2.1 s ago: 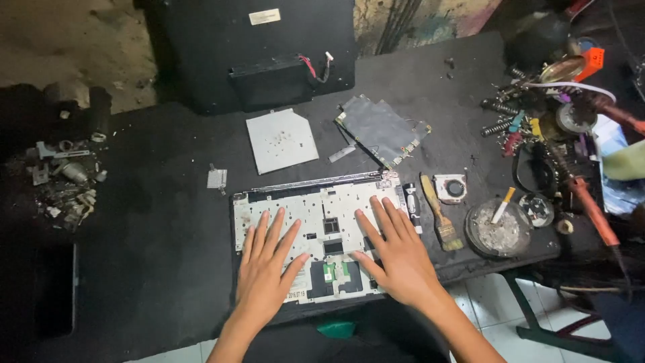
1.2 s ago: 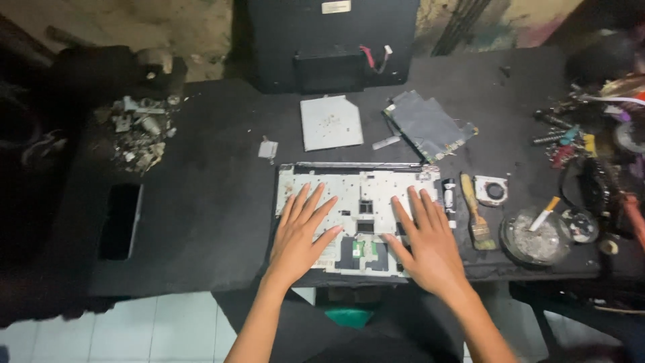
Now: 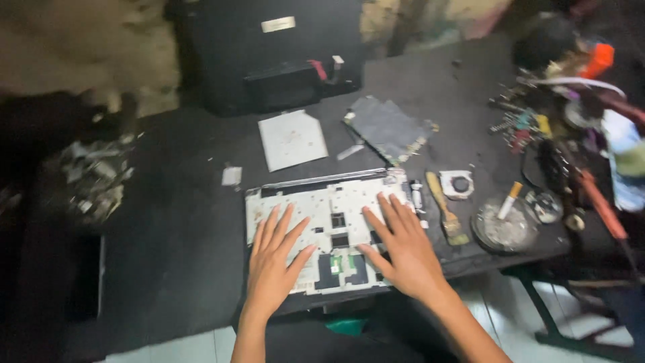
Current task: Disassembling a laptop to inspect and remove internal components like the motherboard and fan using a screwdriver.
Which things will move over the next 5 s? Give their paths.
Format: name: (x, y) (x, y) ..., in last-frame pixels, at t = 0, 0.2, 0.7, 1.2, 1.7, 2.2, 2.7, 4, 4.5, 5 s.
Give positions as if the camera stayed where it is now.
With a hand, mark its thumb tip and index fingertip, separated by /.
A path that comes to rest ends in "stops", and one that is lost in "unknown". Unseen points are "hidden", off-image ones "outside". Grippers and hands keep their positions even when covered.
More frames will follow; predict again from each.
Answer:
black and white screwdriver: (417, 200) (417, 200) (417, 200) (423, 204) (431, 296) (417, 295) (495, 272) (496, 291) (439, 154) (422, 157)
left hand: (313, 250)/(309, 219) (313, 251)/(309, 220) (314, 251)/(313, 225) (317, 255)/(317, 221) (311, 152)/(306, 146) (310, 148)/(305, 149) (376, 248)/(390, 243) (401, 269)/(406, 269) (399, 259)/(393, 220) (397, 256)/(392, 221)
right hand: (360, 247)/(367, 209) (393, 247)/(386, 225) (428, 220)/(435, 196) (425, 223)/(430, 189) (437, 311)/(444, 264) (425, 311)/(436, 261) (478, 289)/(530, 253) (455, 287)/(559, 298) (421, 168)/(460, 141) (409, 168)/(439, 139)

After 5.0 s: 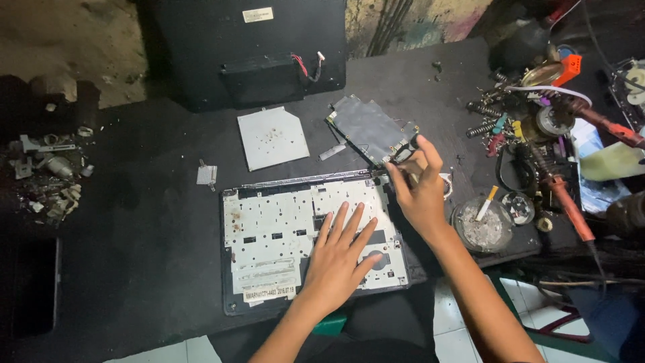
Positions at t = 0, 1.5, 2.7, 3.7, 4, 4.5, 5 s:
right hand: (392, 166)/(424, 138) (388, 172)/(417, 146) (390, 170)/(421, 143) (386, 173)/(410, 149) (383, 172)/(412, 148) (387, 173)/(410, 152) (387, 174)/(408, 147)

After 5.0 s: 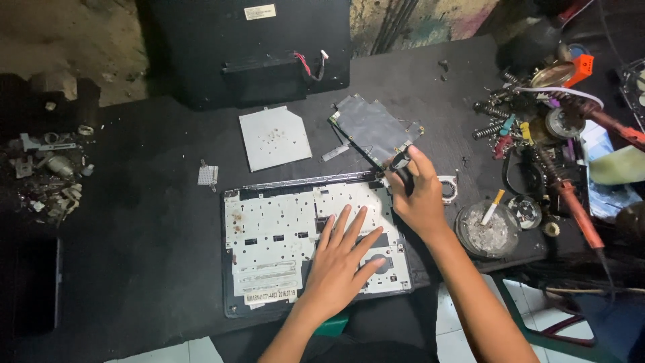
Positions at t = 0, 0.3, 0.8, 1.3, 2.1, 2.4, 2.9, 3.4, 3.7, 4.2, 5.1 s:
black and white screwdriver: (399, 162) (399, 162) (402, 161) (400, 159) (419, 161) (447, 223) (422, 298) (407, 291) (410, 291) (380, 288) (232, 169)
left hand: (383, 262)/(381, 229) (383, 260)/(381, 228) (314, 177)/(317, 165) (294, 142)/(291, 140) (316, 234)/(311, 227) (333, 270)/(316, 247) (343, 289)/(318, 266) (341, 284)/(319, 259) (342, 285)/(318, 265) (318, 280)/(307, 258) (286, 258)/(267, 230)
right hand: (391, 175)/(414, 148) (392, 173)/(412, 149) (393, 172)/(415, 148) (390, 174)/(409, 147) (404, 172)/(442, 148) (414, 227)/(500, 213) (376, 294)/(466, 310) (366, 287)/(445, 302) (369, 290)/(453, 304) (354, 286)/(407, 309) (237, 184)/(237, 150)

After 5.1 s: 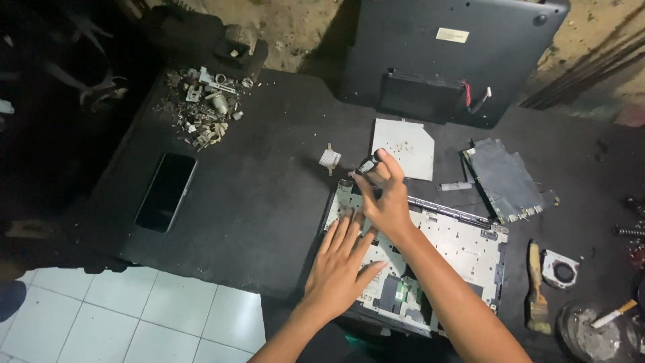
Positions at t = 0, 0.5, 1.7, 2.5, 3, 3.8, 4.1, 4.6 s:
black and white screwdriver: (367, 164) (356, 169) (354, 169) (352, 168) (354, 168) (353, 168) (351, 170) (347, 174)
right hand: (360, 178)/(384, 150) (353, 184)/(363, 158) (347, 188)/(360, 157) (345, 188)/(362, 155) (348, 186)/(364, 155) (353, 184)/(363, 152) (353, 186)/(357, 157) (352, 188)/(351, 164)

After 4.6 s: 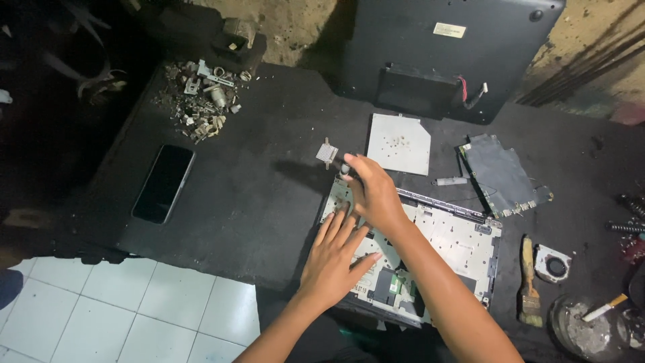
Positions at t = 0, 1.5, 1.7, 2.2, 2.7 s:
black and white screwdriver: (346, 167) (402, 141) (469, 167) outside outside
left hand: (377, 255)/(366, 227) (383, 255)/(377, 219) (385, 258)/(379, 221) (417, 281)/(427, 252) (431, 294)/(444, 257)
right hand: (350, 181)/(349, 156) (383, 155)/(395, 149) (438, 174)/(476, 159) outside outside

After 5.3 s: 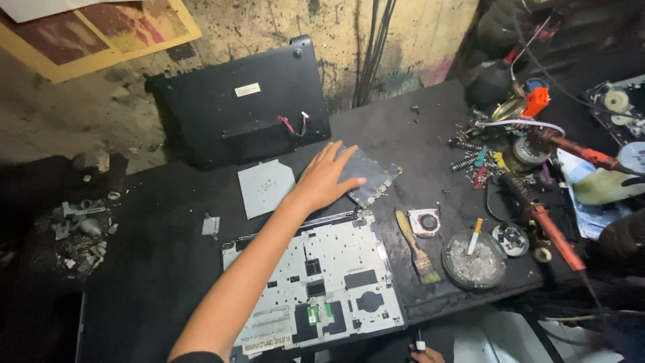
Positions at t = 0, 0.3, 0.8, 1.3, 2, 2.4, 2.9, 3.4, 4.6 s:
black and white screwdriver: (420, 346) (416, 345) (415, 350) (415, 351) (419, 359) (422, 357) outside (390, 254) (374, 221)
laptop motherboard with gray film backing: (367, 177) (360, 176) (360, 176) (365, 172) (350, 196) (357, 247) (341, 253) stops
left hand: (361, 182)/(353, 148) (341, 203)/(352, 156) (331, 192)/(363, 145) (338, 193)/(372, 136) (338, 189)/(338, 181) (324, 270)/(344, 256) (324, 290)/(325, 266) (322, 298)/(295, 258) (342, 224)/(344, 218)
right hand: (413, 355)/(408, 346) (406, 358)/(406, 352) (407, 356)/(409, 351) (407, 359)/(409, 352) (409, 358)/(411, 350) (411, 360)/(414, 349) outside (370, 258)/(385, 244) (361, 224)/(367, 218)

